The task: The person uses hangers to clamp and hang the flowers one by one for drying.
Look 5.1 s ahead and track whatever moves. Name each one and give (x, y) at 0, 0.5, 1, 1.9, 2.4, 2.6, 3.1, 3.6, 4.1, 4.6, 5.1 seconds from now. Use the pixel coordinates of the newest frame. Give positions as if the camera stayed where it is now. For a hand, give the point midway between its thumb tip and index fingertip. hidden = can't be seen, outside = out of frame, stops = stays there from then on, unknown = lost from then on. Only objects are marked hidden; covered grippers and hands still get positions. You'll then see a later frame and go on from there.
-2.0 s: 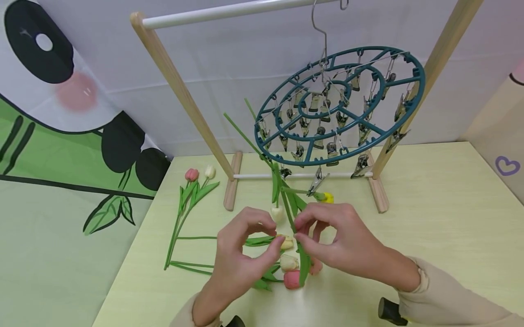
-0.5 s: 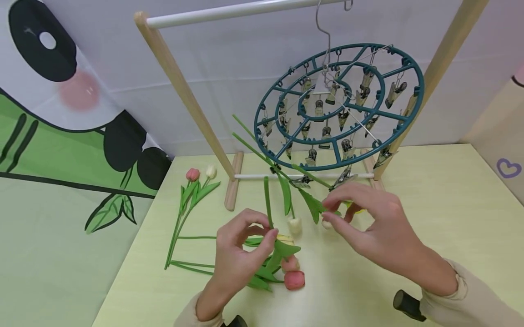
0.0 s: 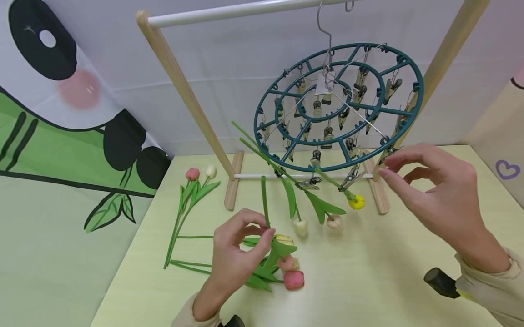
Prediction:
round teal clip hanger: (337, 107) (337, 107) (336, 108) (340, 107) (349, 106) (351, 106) stops
pale pink tulip: (269, 232) (270, 233) (266, 232) (277, 232) (298, 230) (299, 225) (303, 213) (307, 202) (313, 194) (320, 189) (324, 189)
left hand: (264, 229) (263, 230) (260, 228) (273, 231) (289, 228) (290, 224) (294, 212) (300, 202) (307, 193) (312, 187) (314, 189)
right hand: (376, 169) (389, 143) (383, 144) (381, 155) (368, 166) (362, 170) (352, 180) (346, 185) (343, 187) (338, 187) (337, 182)

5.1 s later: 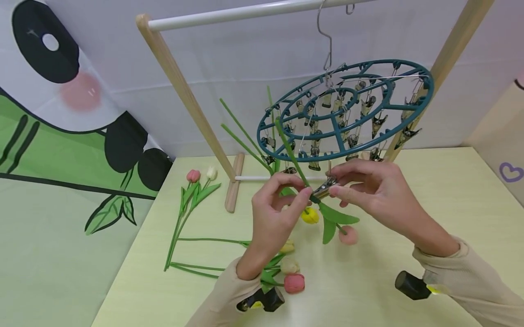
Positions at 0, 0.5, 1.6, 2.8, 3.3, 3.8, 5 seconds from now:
round teal clip hanger: (345, 111) (345, 110) (336, 109) (318, 115) (318, 121) stops
pale pink tulip: (309, 190) (336, 186) (346, 94) stops
pale yellow tulip: (243, 243) (243, 243) (243, 243) (243, 243) (243, 243) (234, 232) (234, 231)
left hand: (299, 189) (287, 208) (244, 227) (227, 232) stops
right hand: (324, 184) (347, 172) (338, 174) (323, 200) (336, 188) (347, 186) (346, 187)

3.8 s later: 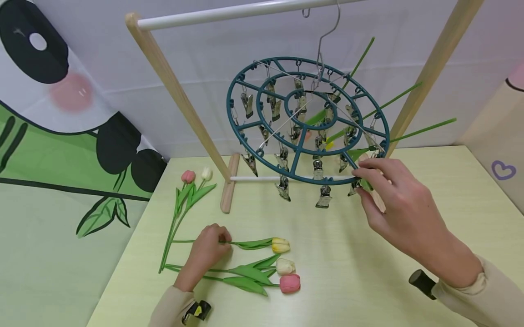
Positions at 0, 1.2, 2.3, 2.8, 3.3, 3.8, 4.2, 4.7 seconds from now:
pale yellow tulip: (237, 243) (237, 241) (239, 233) (238, 232) (239, 229) (237, 228) (238, 228) (242, 229)
left hand: (223, 244) (221, 242) (223, 234) (222, 233) (222, 229) (219, 227) (221, 226) (225, 227)
right hand: (350, 183) (349, 184) (366, 182) (385, 183) (359, 191) (349, 185) stops

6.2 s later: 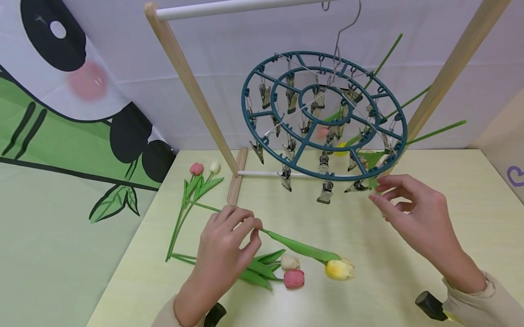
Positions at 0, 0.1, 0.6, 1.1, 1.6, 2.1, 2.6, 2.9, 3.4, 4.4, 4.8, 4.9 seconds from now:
pale yellow tulip: (272, 234) (275, 237) (283, 240) (290, 244) (294, 244) (300, 243) (301, 239) (306, 238) (305, 240) (289, 237) (278, 231) (277, 231)
left hand: (250, 229) (253, 231) (261, 235) (271, 238) (277, 238) (285, 238) (284, 239) (282, 238) (283, 237) (280, 233) (270, 228) (269, 227)
right hand: (366, 190) (367, 191) (357, 207) (332, 221) (296, 230) (287, 235) (290, 235) (295, 235) (297, 239) (297, 235) (317, 215) (326, 209)

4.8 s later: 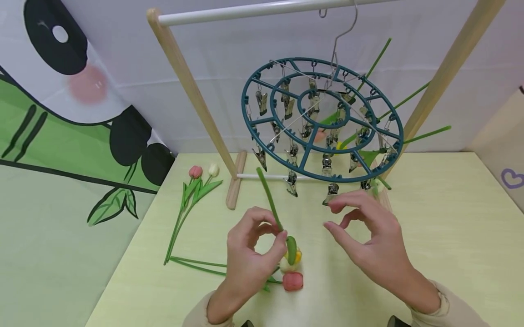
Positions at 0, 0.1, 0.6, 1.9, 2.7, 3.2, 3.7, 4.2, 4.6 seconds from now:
pale yellow tulip: (283, 233) (282, 232) (281, 231) (294, 231) (305, 221) (322, 211) (334, 204) (338, 207) (341, 210)
left hand: (275, 229) (274, 229) (272, 227) (284, 226) (292, 214) (309, 206) (320, 201) (324, 199) (324, 209)
right hand: (321, 214) (330, 208) (361, 192) (357, 198) (353, 202) (354, 201) (351, 202) (349, 201) (351, 194)

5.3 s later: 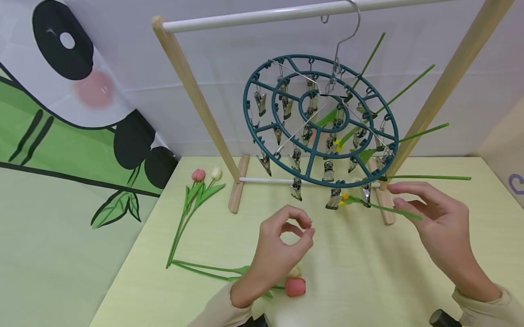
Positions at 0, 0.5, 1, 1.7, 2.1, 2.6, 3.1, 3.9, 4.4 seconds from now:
left hand: (304, 226) (278, 231) (260, 241) (233, 245) (229, 251) (228, 261) (223, 269) (217, 268) (218, 265)
right hand: (384, 195) (375, 212) (358, 197) (354, 195) (354, 196) (356, 196) (352, 195) (349, 199) (349, 200)

